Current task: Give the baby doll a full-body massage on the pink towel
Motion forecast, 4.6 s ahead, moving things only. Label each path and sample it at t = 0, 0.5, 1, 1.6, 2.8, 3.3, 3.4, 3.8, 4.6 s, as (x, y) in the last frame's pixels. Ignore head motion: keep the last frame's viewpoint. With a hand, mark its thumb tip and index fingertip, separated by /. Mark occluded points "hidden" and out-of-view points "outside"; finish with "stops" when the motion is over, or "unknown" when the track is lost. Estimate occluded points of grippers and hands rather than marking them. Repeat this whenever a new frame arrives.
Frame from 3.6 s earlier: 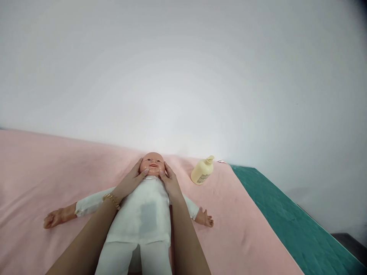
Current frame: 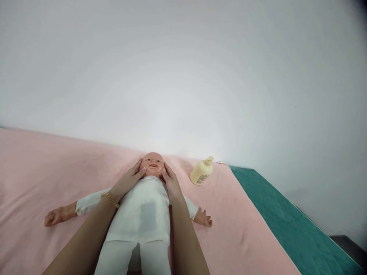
left hand: (146, 166)/(141, 158) (143, 163)/(143, 159) (141, 162)/(138, 156) (136, 163)/(138, 156) (206, 162)/(205, 160) unknown
right hand: (163, 168)/(163, 161) (163, 167)/(161, 161) (165, 167)/(167, 161) (216, 175)/(212, 166) unknown

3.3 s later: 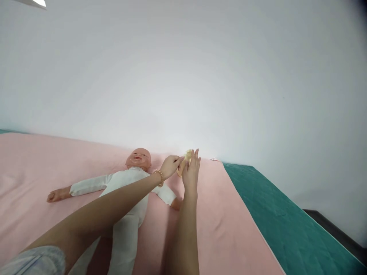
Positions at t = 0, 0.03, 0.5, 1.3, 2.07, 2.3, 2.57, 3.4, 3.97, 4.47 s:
right hand: (187, 158)/(192, 148) (186, 156)/(190, 147) (129, 166)/(123, 160) (94, 208)/(96, 196) (152, 183)/(152, 174) (152, 182)/(152, 174) (151, 181)/(154, 173) (119, 190)/(126, 174) (143, 182)/(149, 174) (112, 196)/(124, 179)

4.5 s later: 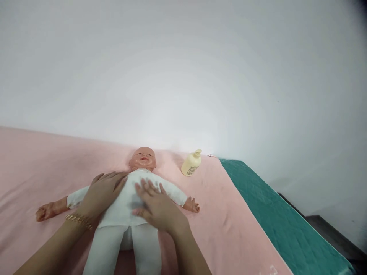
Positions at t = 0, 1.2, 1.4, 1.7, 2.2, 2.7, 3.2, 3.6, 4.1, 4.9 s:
baby doll in white outfit: (134, 202) (135, 203) (135, 203) (135, 202) (135, 202) (136, 202) (136, 201) (135, 200) (134, 202) (134, 212)
left hand: (123, 180)/(129, 175) (145, 223)/(157, 202) (139, 203)/(145, 181) (118, 188)/(121, 175) (101, 193)/(108, 176) (95, 197)/(104, 175) (98, 197)/(106, 176) (75, 198)/(73, 180) (49, 200)/(36, 206) (128, 216)/(133, 198)
right hand: (130, 209)/(136, 184) (156, 188)/(158, 177) (156, 189)/(159, 177) (135, 205)/(136, 184) (125, 215)/(123, 192) (152, 190)/(158, 175) (151, 191)/(157, 176) (179, 191)/(183, 177) (192, 203)/(193, 202) (147, 221)/(140, 214)

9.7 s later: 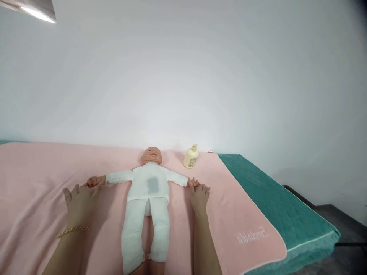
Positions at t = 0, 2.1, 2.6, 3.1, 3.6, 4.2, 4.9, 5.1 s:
right hand: (191, 182)/(195, 183) (195, 181)/(198, 181) (167, 188)/(166, 181) (167, 188)/(163, 182) (192, 181)/(199, 183) (193, 179)/(197, 176) (155, 193)/(152, 188) (168, 188)/(165, 182)

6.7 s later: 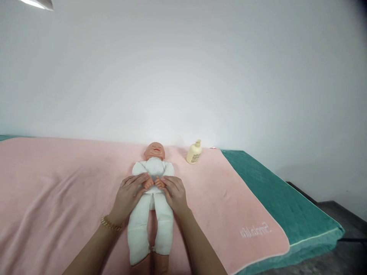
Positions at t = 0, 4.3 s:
left hand: (145, 186)/(148, 177) (99, 177)/(98, 178)
right hand: (165, 186)/(161, 180) (201, 178)/(199, 178)

